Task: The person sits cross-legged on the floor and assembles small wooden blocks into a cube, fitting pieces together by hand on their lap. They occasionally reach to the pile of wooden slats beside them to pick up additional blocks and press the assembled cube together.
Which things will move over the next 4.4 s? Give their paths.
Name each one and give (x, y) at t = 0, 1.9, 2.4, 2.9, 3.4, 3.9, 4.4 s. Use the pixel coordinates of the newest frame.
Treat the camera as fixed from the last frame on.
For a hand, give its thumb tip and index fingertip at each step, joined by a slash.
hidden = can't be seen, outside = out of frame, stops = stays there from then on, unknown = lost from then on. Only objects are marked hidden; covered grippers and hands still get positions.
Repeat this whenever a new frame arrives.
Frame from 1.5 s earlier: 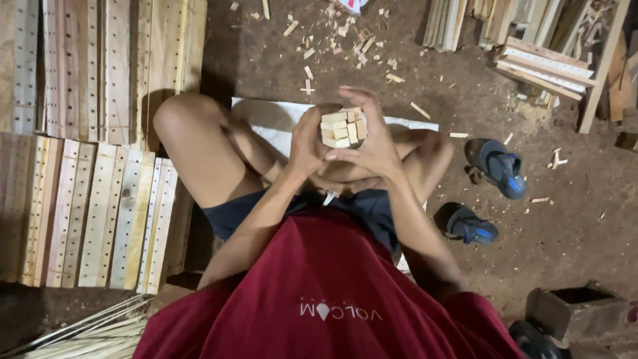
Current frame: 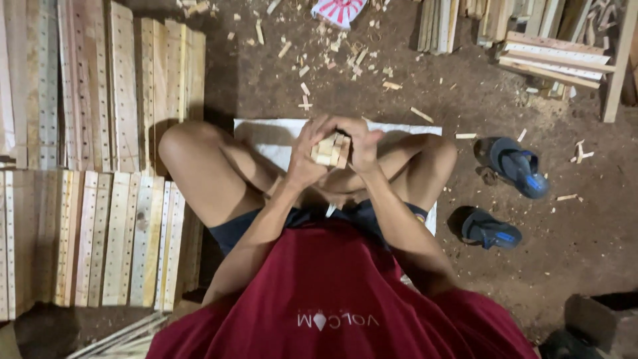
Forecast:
bundle of wooden slats: (331, 150) hidden hidden hidden hidden (312, 143) (322, 143)
left hand: (347, 160)/(330, 122) (340, 151)/(326, 120) (337, 162)/(327, 119) (353, 187)/(339, 140) (312, 147)/(314, 135) (329, 161)/(327, 138) (314, 160)/(331, 129)
right hand: (378, 144)/(316, 132) (256, 120)/(266, 93) (300, 121)/(310, 134) (289, 124)/(294, 134) (294, 120)/(299, 130) (312, 108)/(303, 122) (347, 54)/(342, 51)

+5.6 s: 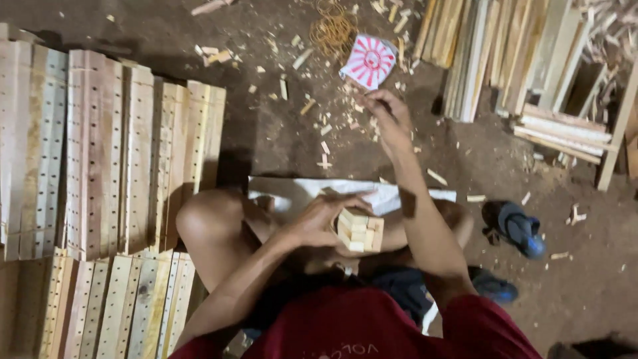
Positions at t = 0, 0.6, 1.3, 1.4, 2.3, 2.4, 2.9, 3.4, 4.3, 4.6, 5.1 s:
bundle of wooden slats: (359, 231) (370, 220) (373, 225) (368, 217) (363, 209) (350, 199) (346, 183) (371, 205) (380, 217) (380, 223) hidden
thin rubber band: hidden (402, 210) (411, 229) (416, 230) (392, 229) (384, 218) (401, 224) (391, 228) hidden hidden hidden
left hand: (355, 249)/(367, 214) (373, 244)/(377, 217) (378, 246)/(377, 221) (374, 242)/(373, 216) (364, 236)/(362, 207) (357, 227)/(352, 197) (360, 214)/(350, 181) (372, 223)/(369, 201) (386, 231)/(382, 204) (384, 238)/(380, 215) (376, 232)/(361, 203)
right hand: (366, 102)/(366, 102) (410, 203)/(407, 205) (417, 230)/(408, 217) (412, 234)/(412, 218) (389, 254)/(403, 230) (391, 263)/(403, 257) (450, 259)/(422, 209) (366, 279)/(365, 244) (365, 230)/(400, 226) (429, 176)/(426, 176) (352, 218)/(361, 202)

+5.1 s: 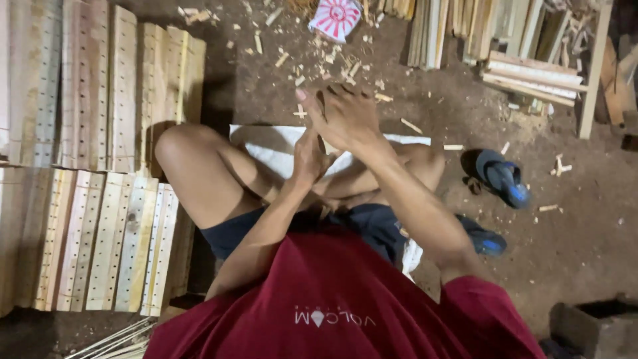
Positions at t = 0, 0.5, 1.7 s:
left hand: (345, 153)/(327, 122) (340, 157)/(323, 137) (342, 166)/(320, 135)
right hand: (305, 100)/(323, 109) (301, 103)/(306, 96) (392, 105)/(400, 93)

